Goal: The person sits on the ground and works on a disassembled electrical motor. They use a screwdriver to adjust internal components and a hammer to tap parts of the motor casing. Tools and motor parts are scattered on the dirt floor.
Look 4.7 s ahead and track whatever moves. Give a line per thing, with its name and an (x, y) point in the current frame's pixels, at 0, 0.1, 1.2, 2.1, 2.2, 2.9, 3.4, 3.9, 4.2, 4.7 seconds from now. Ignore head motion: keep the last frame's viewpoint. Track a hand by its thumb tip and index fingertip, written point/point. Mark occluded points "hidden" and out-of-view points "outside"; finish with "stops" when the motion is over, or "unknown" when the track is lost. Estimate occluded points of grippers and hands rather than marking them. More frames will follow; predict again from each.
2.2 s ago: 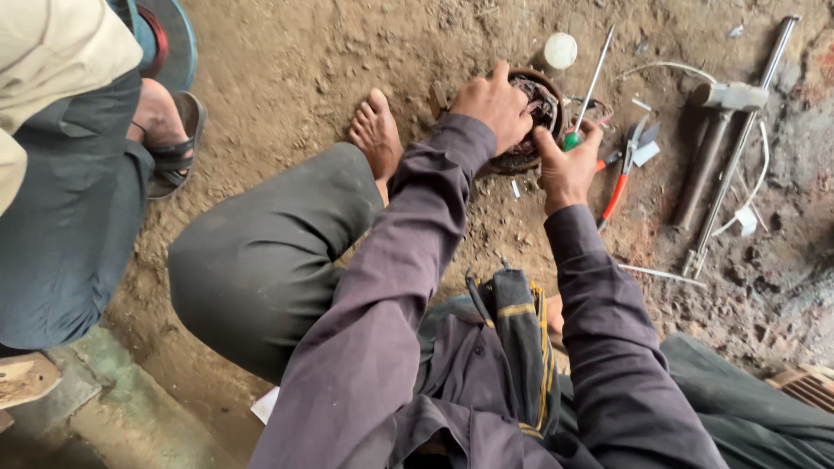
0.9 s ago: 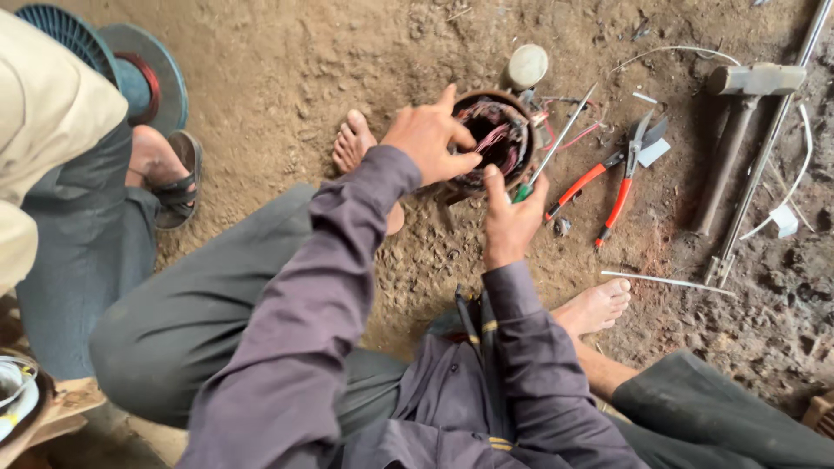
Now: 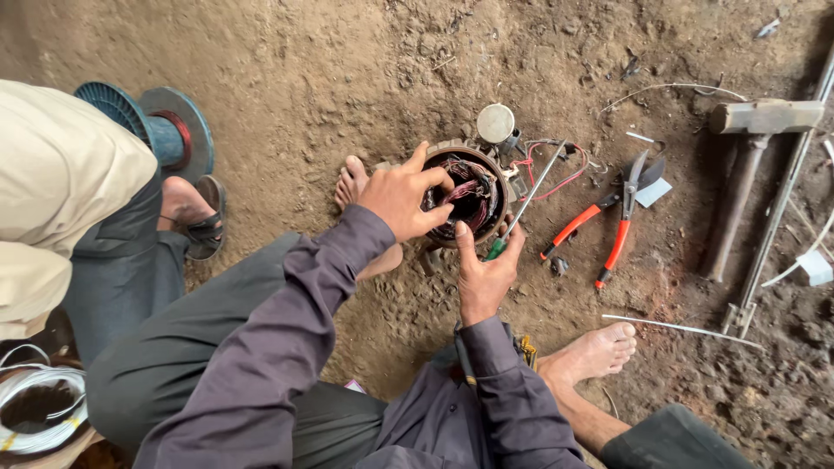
small electric motor with capacitor: (463, 193) (465, 191) (444, 193) (420, 224) (420, 224) (431, 230) (418, 273) (430, 285) (449, 272) (448, 281)
green-handled screwdriver: (523, 208) (523, 208) (724, 249) (726, 284) stops
left hand: (448, 211)/(445, 187) (447, 207)/(447, 184) (405, 153)/(406, 136) (380, 204)/(345, 177) (423, 246)/(359, 229) (412, 269)/(399, 233) (397, 288)/(398, 248) (384, 271)/(380, 251) (428, 229)/(406, 236) (426, 228)/(407, 235)
right hand: (462, 224)/(505, 212) (465, 224)/(509, 211) (687, 290)/(696, 283) (540, 225)/(556, 207) (555, 197)/(566, 182) (501, 242)/(496, 235) (481, 257)/(455, 261) (490, 251)/(477, 244) (495, 248)/(482, 246) (485, 267)/(475, 278)

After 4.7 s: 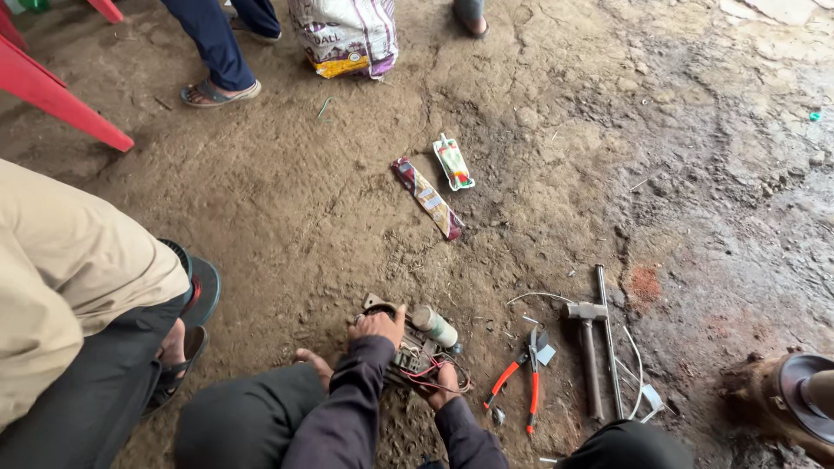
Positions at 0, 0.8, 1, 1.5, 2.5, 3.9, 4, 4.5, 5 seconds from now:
small electric motor with capacitor: (412, 347) (461, 406) (455, 411) (427, 333) (435, 302) (436, 297) (433, 298) (436, 308) (436, 308)
long steel rod with forked end: (609, 345) (609, 345) (609, 345) (609, 345) (609, 345) (609, 345) (609, 345) (594, 328) (597, 346)
left hand: (401, 308)/(382, 326) (473, 374)/(447, 364) (469, 373)/(446, 361) (407, 308)/(398, 290) (440, 346)/(400, 286) (456, 318)/(405, 286) (450, 331)/(402, 294) (428, 383)/(413, 362) (436, 420)/(426, 408)
right hand: (436, 357)/(428, 362) (465, 399)/(450, 396) (468, 410)/(450, 403) (435, 362)/(423, 357) (548, 373)/(559, 377) (606, 396)/(620, 396) (595, 397)/(610, 396) (591, 387)/(620, 388) (592, 407)/(602, 417)

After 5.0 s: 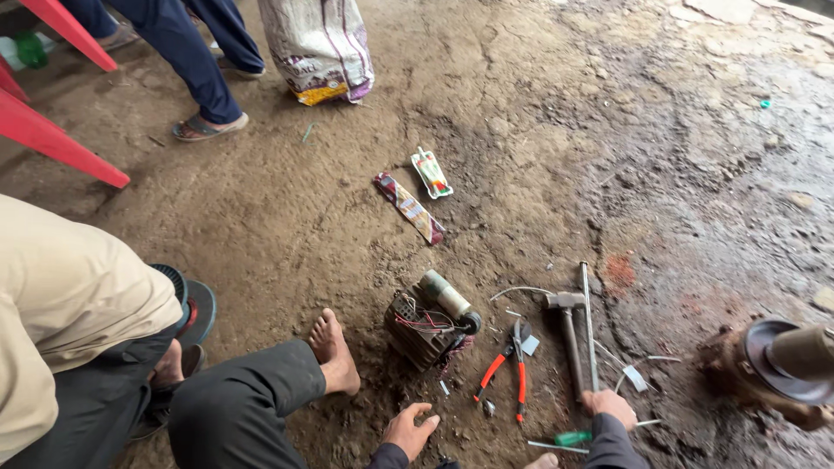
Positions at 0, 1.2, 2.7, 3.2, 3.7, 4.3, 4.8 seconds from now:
long steel rod with forked end: (590, 339) (593, 342) (594, 412) (569, 421) (523, 417) (502, 389) (505, 368)
left hand: (435, 417)/(425, 407) (451, 424)/(448, 415) (433, 361)/(440, 378) (436, 351)/(437, 358) (447, 355)/(441, 354) (431, 354)/(435, 356) (459, 355)/(463, 356)
right hand: (585, 390)/(597, 399) (518, 391)/(529, 392) (679, 391)/(666, 390) (563, 360)/(568, 354) (495, 398)/(494, 396) (497, 359)/(495, 359) (483, 341)/(482, 337)

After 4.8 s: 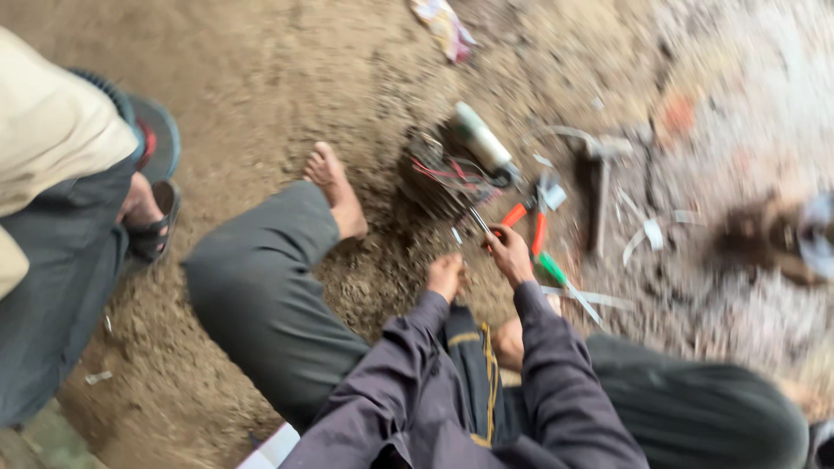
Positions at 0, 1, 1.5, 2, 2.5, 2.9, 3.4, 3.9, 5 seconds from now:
long steel rod with forked end: (485, 229) (480, 228) (496, 225) (480, 221) (501, 231) (502, 228) stops
left hand: (462, 247)/(464, 246) (493, 250)/(493, 251) (502, 237)/(505, 246) (510, 249)/(503, 236) (500, 240)/(495, 230) (524, 249)/(509, 235) (528, 251)/(514, 238) stops
right hand: (488, 231)/(486, 225) (478, 234)/(491, 212) (519, 279)/(521, 277) (518, 281)/(541, 267) (547, 269)/(555, 256) (538, 257)/(552, 249) (657, 294)/(608, 253) (635, 284)/(616, 279) (559, 246)/(560, 258)

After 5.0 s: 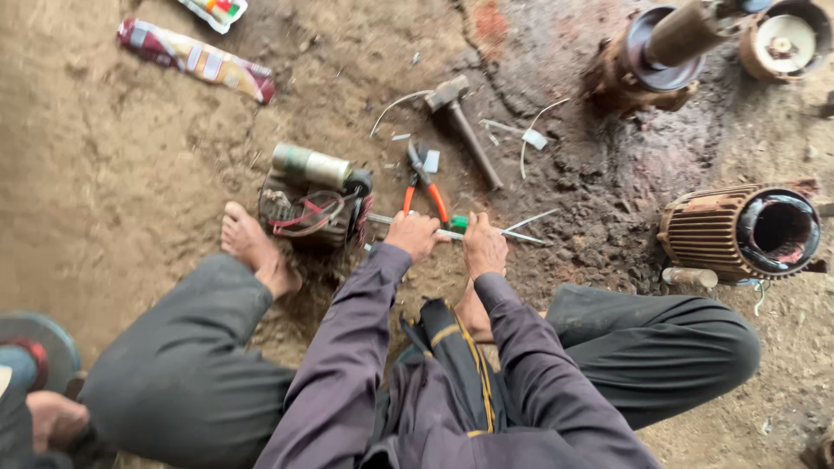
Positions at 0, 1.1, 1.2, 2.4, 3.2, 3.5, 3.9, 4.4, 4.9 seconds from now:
long steel rod with forked end: (417, 228) (401, 210) (404, 210) (412, 222) (404, 221) (397, 224) (406, 214) (393, 217) (401, 218)
hammer: (461, 122) (461, 122) (461, 122) (461, 154) (643, 242) (444, 249) (582, 248) (535, 252) (603, 251)
left hand: (446, 239)/(430, 235) (382, 222)/(403, 201) (379, 223)/(398, 201) (381, 226)/(382, 224) (382, 225)/(383, 219) (374, 224)/(375, 221) (380, 221)/(383, 217) (372, 217)/(372, 214) (376, 221)/(376, 219)
right hand: (469, 219)/(477, 227) (480, 176)/(464, 190) (476, 172)/(461, 186) (461, 179)/(469, 182) (602, 240)/(603, 244) (444, 294)/(448, 291) (540, 271)/(548, 271) (512, 281)/(519, 279) (565, 270)/(570, 272)

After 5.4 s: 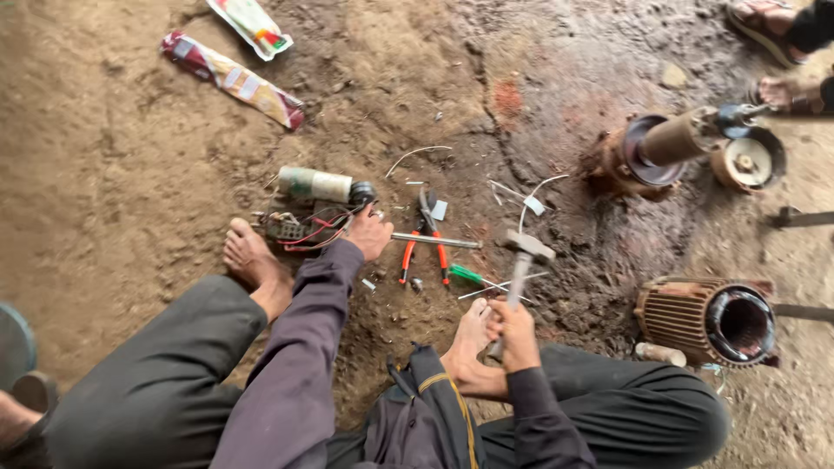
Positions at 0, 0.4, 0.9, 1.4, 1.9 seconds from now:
long steel rod with forked end: (404, 237) (420, 230) (408, 234) (401, 235) (391, 233)
hammer: (519, 276) (553, 295) (609, 311) (549, 302) (472, 276)
left hand: (382, 233)/(379, 231) (408, 235)/(397, 226) (390, 235)/(387, 232) (383, 236)/(378, 230) (377, 231)/(374, 226)
right hand: (492, 303)/(497, 300) (522, 304)/(528, 310) (562, 303)/(565, 309) (522, 315)/(524, 316) (454, 311)/(457, 308)

